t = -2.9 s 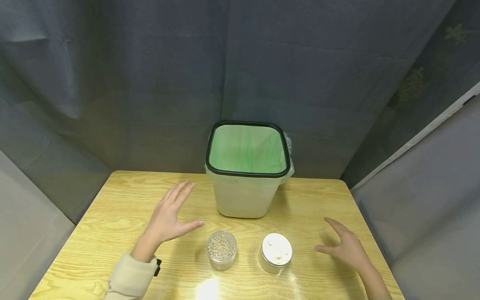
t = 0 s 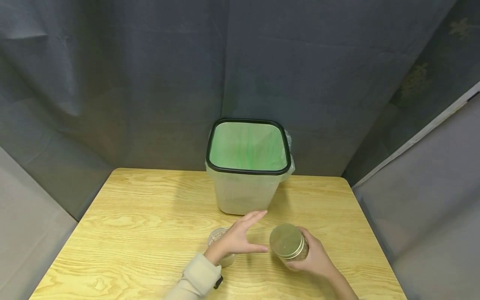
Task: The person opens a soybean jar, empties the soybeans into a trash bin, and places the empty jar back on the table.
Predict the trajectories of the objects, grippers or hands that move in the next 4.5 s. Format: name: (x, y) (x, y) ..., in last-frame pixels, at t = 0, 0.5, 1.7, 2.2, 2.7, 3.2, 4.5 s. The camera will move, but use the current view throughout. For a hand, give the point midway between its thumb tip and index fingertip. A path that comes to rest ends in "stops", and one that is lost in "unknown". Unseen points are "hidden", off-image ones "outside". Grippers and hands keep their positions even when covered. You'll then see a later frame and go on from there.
clear jar of soybeans: (291, 247) (293, 245) (289, 247) (288, 246) (287, 247) (291, 239) (290, 231)
round shiny metal jar lid: (286, 240) (284, 239) (279, 242) (278, 241) (278, 242) (281, 234) (281, 224)
left hand: (274, 227) (288, 236) (291, 241) (290, 241) (290, 242) (296, 226) (289, 221)
right hand: (293, 242) (295, 241) (290, 242) (289, 242) (289, 244) (290, 234) (292, 227)

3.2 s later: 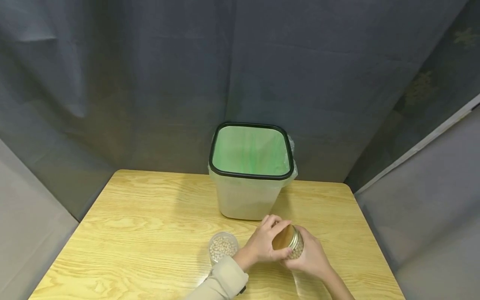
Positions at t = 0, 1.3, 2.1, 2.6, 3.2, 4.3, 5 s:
round shiny metal jar lid: (283, 239) (283, 229) (285, 236) (287, 238) (286, 239) (286, 242) (287, 246)
left hand: (298, 232) (291, 227) (296, 233) (296, 238) (297, 237) (297, 238) (298, 247)
right hand: (292, 239) (294, 233) (297, 238) (299, 239) (299, 240) (298, 243) (298, 247)

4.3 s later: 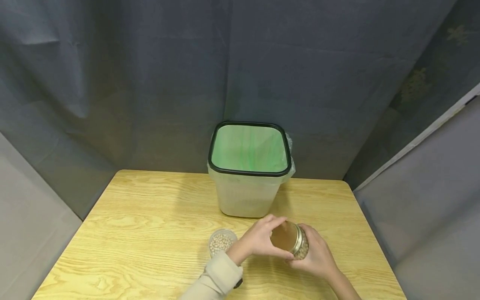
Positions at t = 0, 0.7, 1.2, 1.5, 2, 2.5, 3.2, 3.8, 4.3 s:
clear jar of soybeans: (296, 243) (296, 247) (295, 241) (296, 243) (295, 241) (296, 239) (304, 235) (319, 232) (318, 235)
round shiny metal jar lid: (284, 238) (285, 242) (285, 235) (285, 236) (286, 233) (287, 231) (276, 222) (275, 236) (273, 246)
left hand: (295, 234) (296, 243) (297, 233) (295, 232) (295, 229) (295, 227) (288, 220) (286, 232) (283, 240)
right hand: (296, 239) (296, 243) (296, 239) (297, 239) (296, 237) (297, 235) (309, 234) (323, 232) (324, 233)

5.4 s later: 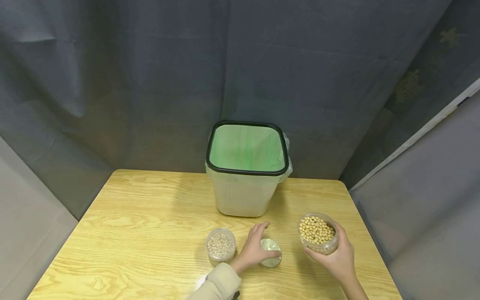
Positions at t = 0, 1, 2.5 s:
left hand: (281, 234) (277, 210) (228, 156)

